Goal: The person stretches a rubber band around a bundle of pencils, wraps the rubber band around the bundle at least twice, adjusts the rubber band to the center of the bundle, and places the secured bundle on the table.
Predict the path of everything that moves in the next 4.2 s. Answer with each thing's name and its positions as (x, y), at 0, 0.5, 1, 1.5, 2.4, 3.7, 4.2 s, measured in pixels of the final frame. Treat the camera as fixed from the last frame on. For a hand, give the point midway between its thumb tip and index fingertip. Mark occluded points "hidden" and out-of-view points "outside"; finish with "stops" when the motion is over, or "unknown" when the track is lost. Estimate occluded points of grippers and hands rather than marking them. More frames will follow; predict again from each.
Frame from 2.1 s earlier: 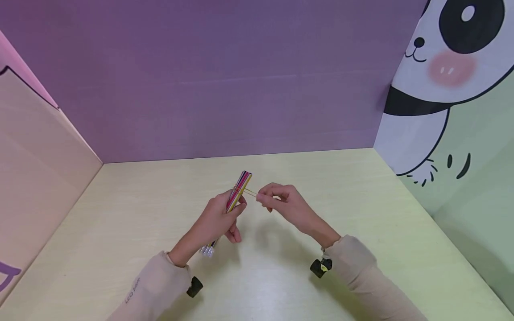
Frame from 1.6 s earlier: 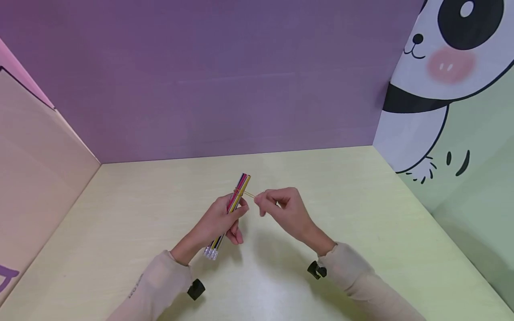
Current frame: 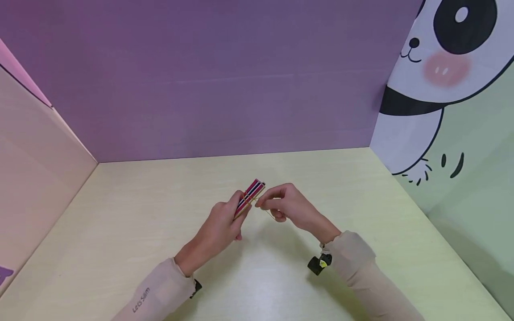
bundle of striped pencils: (237, 212) (236, 214) (232, 219) (230, 222) (224, 214) (237, 227) (259, 208)
yellow rubber band: (258, 203) (258, 205) (258, 206) (250, 212) (244, 196) (249, 201) (272, 185)
left hand: (243, 207) (237, 209) (234, 216) (230, 217) (227, 212) (252, 228) (256, 232)
right hand: (253, 205) (254, 210) (255, 207) (249, 212) (243, 205) (233, 201) (258, 182)

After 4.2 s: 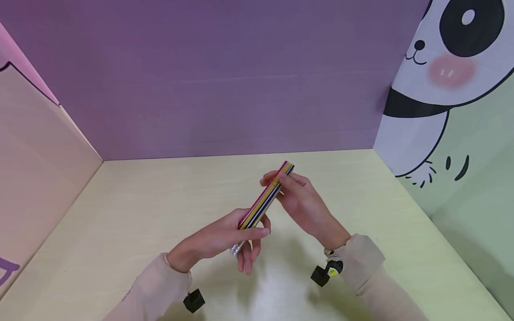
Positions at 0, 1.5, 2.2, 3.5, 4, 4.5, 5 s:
bundle of striped pencils: (263, 206) (265, 208) (265, 207) (254, 198) (261, 208) (263, 209) (267, 210)
yellow rubber band: (277, 183) hidden hidden (258, 198) (264, 207) (268, 208) (271, 210)
left hand: (260, 230) (262, 232) (257, 234) (230, 185) (235, 187) (240, 194) (240, 189)
right hand: (263, 180) (255, 189) (249, 195) (268, 180) (271, 176) (263, 188) (268, 180)

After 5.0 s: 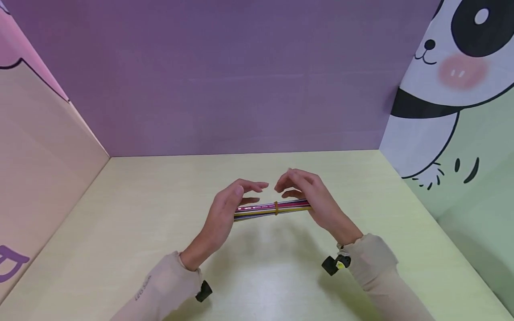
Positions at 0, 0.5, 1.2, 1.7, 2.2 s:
left hand: (246, 188) (253, 201) (249, 216) (244, 216) (244, 217)
right hand: (274, 179) (276, 212) (274, 215) (280, 216) (280, 216)

